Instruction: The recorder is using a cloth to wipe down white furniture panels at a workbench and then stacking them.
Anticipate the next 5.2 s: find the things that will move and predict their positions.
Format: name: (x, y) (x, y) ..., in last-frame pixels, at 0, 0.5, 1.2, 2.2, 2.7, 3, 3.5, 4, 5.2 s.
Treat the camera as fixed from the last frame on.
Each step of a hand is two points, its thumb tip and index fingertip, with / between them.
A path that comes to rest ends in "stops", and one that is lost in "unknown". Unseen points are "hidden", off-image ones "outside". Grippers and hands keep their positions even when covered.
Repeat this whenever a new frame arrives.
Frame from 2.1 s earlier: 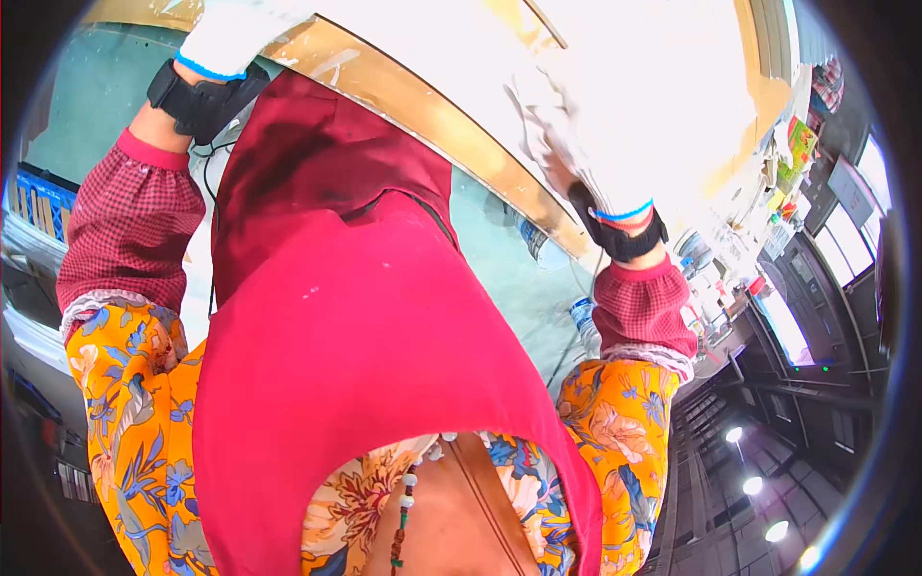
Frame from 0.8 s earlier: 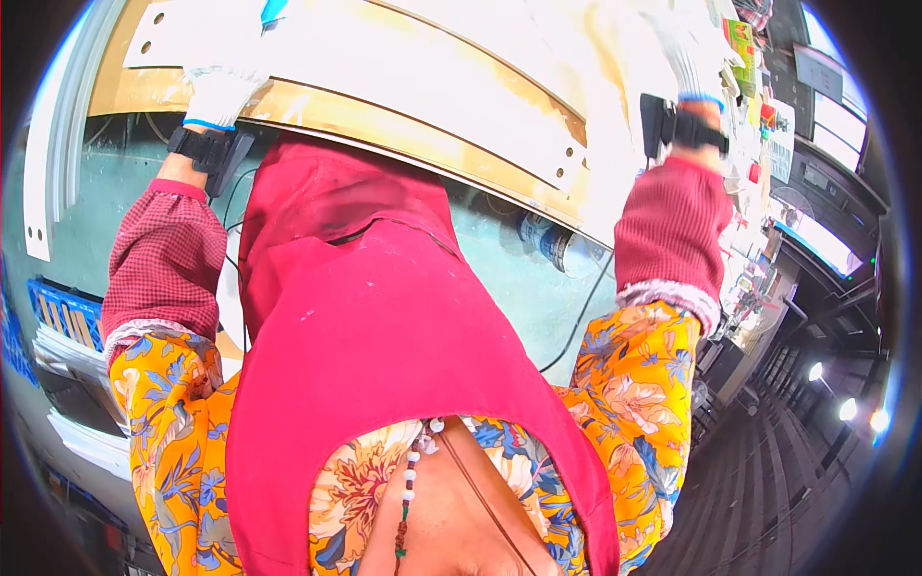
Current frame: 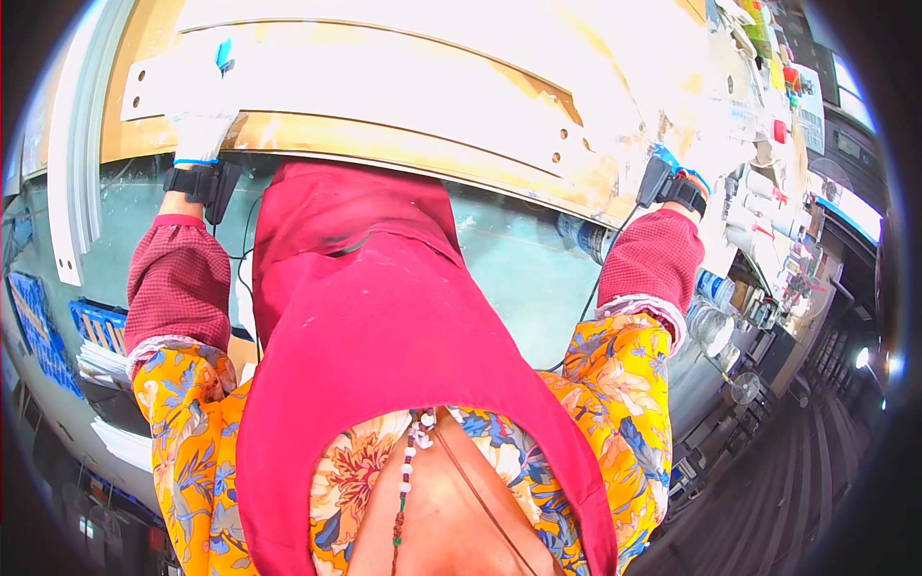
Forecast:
clear plastic bottle with red cap: (749, 130) (746, 129) (580, 230) (562, 225) (550, 207) (531, 190) (545, 195) (541, 189) (744, 138)
blue utility knife: (225, 55) (219, 57) (223, 47) (229, 47) (237, 45) (250, 43) (249, 43) (245, 45) (210, 67)
left hand: (236, 63)/(206, 51) (239, 47)/(227, 57) (242, 48)/(227, 61) (251, 40)/(246, 48) (249, 46)/(233, 41) (259, 58)/(236, 42) (244, 56)/(238, 60) (264, 31)/(256, 40) (239, 70)/(210, 60)
right hand: (740, 118)/(748, 119) (718, 132)/(735, 137) (561, 238)/(597, 199) (548, 240)/(585, 191) (543, 226)/(574, 172) (533, 211)/(552, 152) (541, 215)/(571, 153) (536, 211)/(564, 151) (625, 117)/(642, 100)

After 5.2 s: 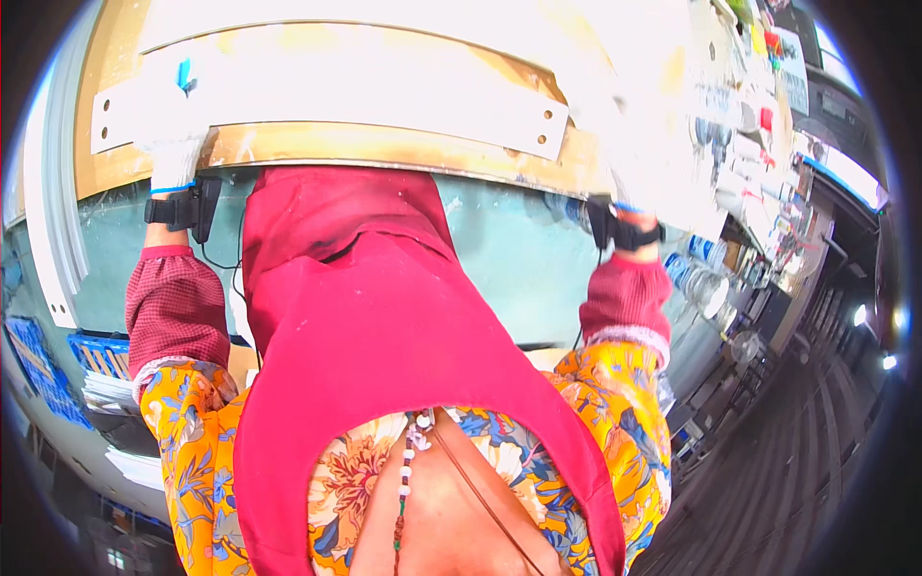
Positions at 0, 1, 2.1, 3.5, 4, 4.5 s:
white wiping cloth: hidden (522, 138) (544, 153) (529, 161) (486, 126) (478, 136)
blue utility knife: (184, 75) (200, 57) hidden hidden hidden hidden
left hand: (213, 75)/(184, 68) (220, 63)/(195, 49) (219, 51)/(211, 61) (240, 43)/(236, 46) (238, 41)/(230, 41) (232, 38)/(222, 38)
right hand: (607, 97)/(624, 79) (506, 144)/(494, 111) (520, 148)/(506, 125) (516, 147)/(504, 125) (467, 96)/(452, 80) (466, 95)/(453, 72)

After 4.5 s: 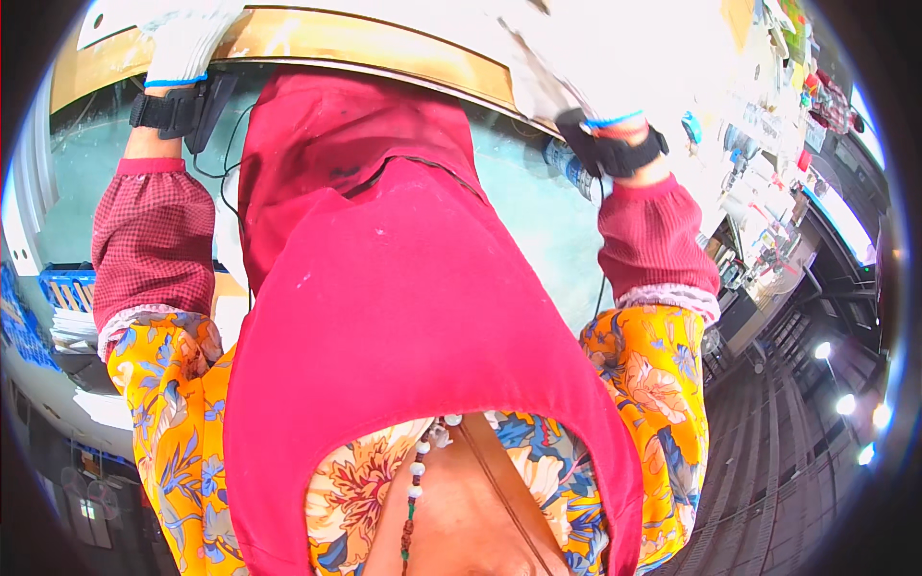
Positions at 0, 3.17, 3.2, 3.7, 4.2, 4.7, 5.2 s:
white wiping cloth: (537, 79) (616, 135) (617, 134) (580, 112) (571, 115) (568, 115) (533, 86)
right hand: (535, 34)/(526, 7) (600, 99)/(606, 86) (602, 103)/(610, 91) (570, 72)/(580, 69) (568, 88)/(560, 72) (565, 91)/(563, 73) (514, 31)/(517, 47)

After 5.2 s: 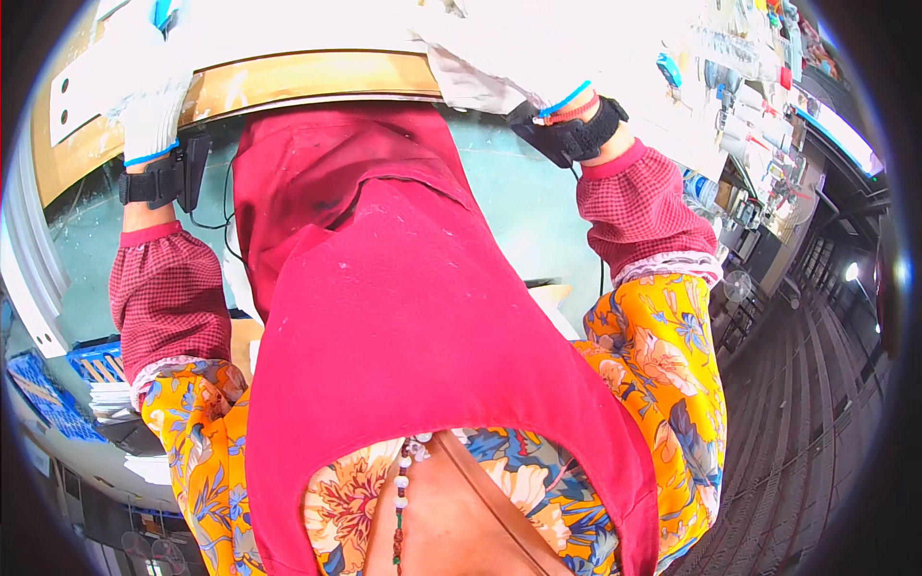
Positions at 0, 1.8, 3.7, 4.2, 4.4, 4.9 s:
white wiping cloth: (464, 69) (571, 100) (534, 94) (225, 33) (342, 21) (327, 23)
blue utility knife: (163, 13) (152, 27) (79, 115) (95, 86) (100, 101) (130, 36)
left hand: (170, 32)/(144, 21) (179, 45)/(157, 35) (90, 83)/(90, 91) (96, 62)/(89, 72) (106, 65)/(101, 72) (156, 24)/(109, 44)
right hand: (425, 23)/(435, 37) (553, 54)/(556, 58) (529, 74)/(505, 47) (158, 54)/(132, 34) (288, 33)/(238, 16) (279, 41)/(229, 9)

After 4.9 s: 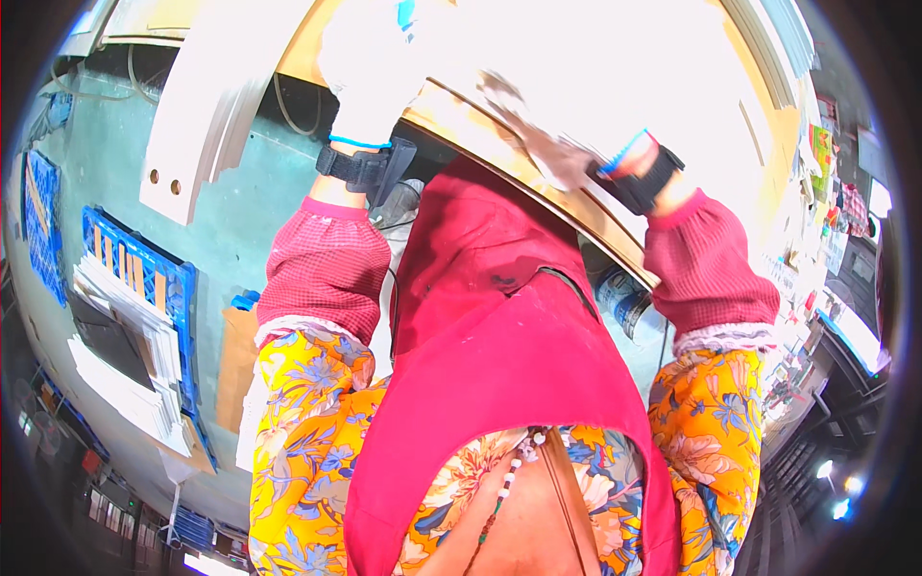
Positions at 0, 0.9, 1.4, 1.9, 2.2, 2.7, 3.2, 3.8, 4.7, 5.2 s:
white wiping cloth: (545, 141) (580, 147) (671, 240) hidden hidden hidden hidden hidden hidden (728, 92)
blue utility knife: (406, 14) (393, 17) (385, 19) (373, 43) (417, 67) (377, 47) (391, 50) (401, 46) (275, 130) (465, 198)
left hand: (430, 28)/(387, 1) (443, 8)/outside (416, 13)/outside (416, 38)/(408, 23) (457, 82)/(436, 47) (360, 67)/(411, 46) (428, 58)/(390, 22) (388, 74)/(393, 57) (315, 110)/(295, 91) (495, 231)/(496, 190)
right hand: (509, 129)/(485, 71) (550, 130)/(512, 80) (673, 215)/(675, 182) (820, 203)/(821, 192) (777, 195)/(775, 188) (716, 238)/(716, 231) (632, 265)/(637, 250) (568, 198)/(577, 166) unknown

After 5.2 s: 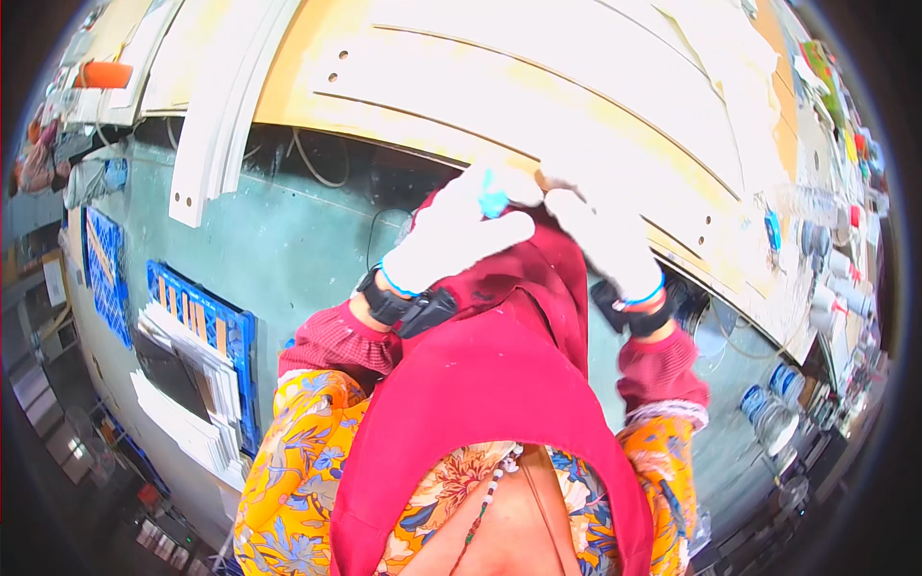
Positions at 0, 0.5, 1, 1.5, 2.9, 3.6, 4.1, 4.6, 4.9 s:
blue utility knife: (493, 199) (532, 220) (646, 201) (635, 146) (584, 208) (491, 141) (339, 131) (333, 130) (326, 140)
long white panel with end holes: (547, 118) (547, 118) (507, 100) (510, 110) (564, 180) (520, 151) (550, 152) (546, 147) (536, 149)
left hand: (525, 225)/(521, 188) (533, 254)/(539, 210) (540, 179)/(546, 123) (573, 159)/(565, 109) (515, 222)/(516, 220) (521, 179)/(536, 151) (553, 154)/(571, 141) (582, 140)/(568, 132) (597, 150)/(584, 132)
right hand: (565, 207)/(561, 175) (523, 239)/(532, 188) (631, 205)/(642, 180) (623, 160)/(634, 130) (580, 218)/(585, 193) (502, 155)/(505, 133) (354, 143)/(332, 114) (344, 135)/(312, 122) (339, 138)/(313, 125)

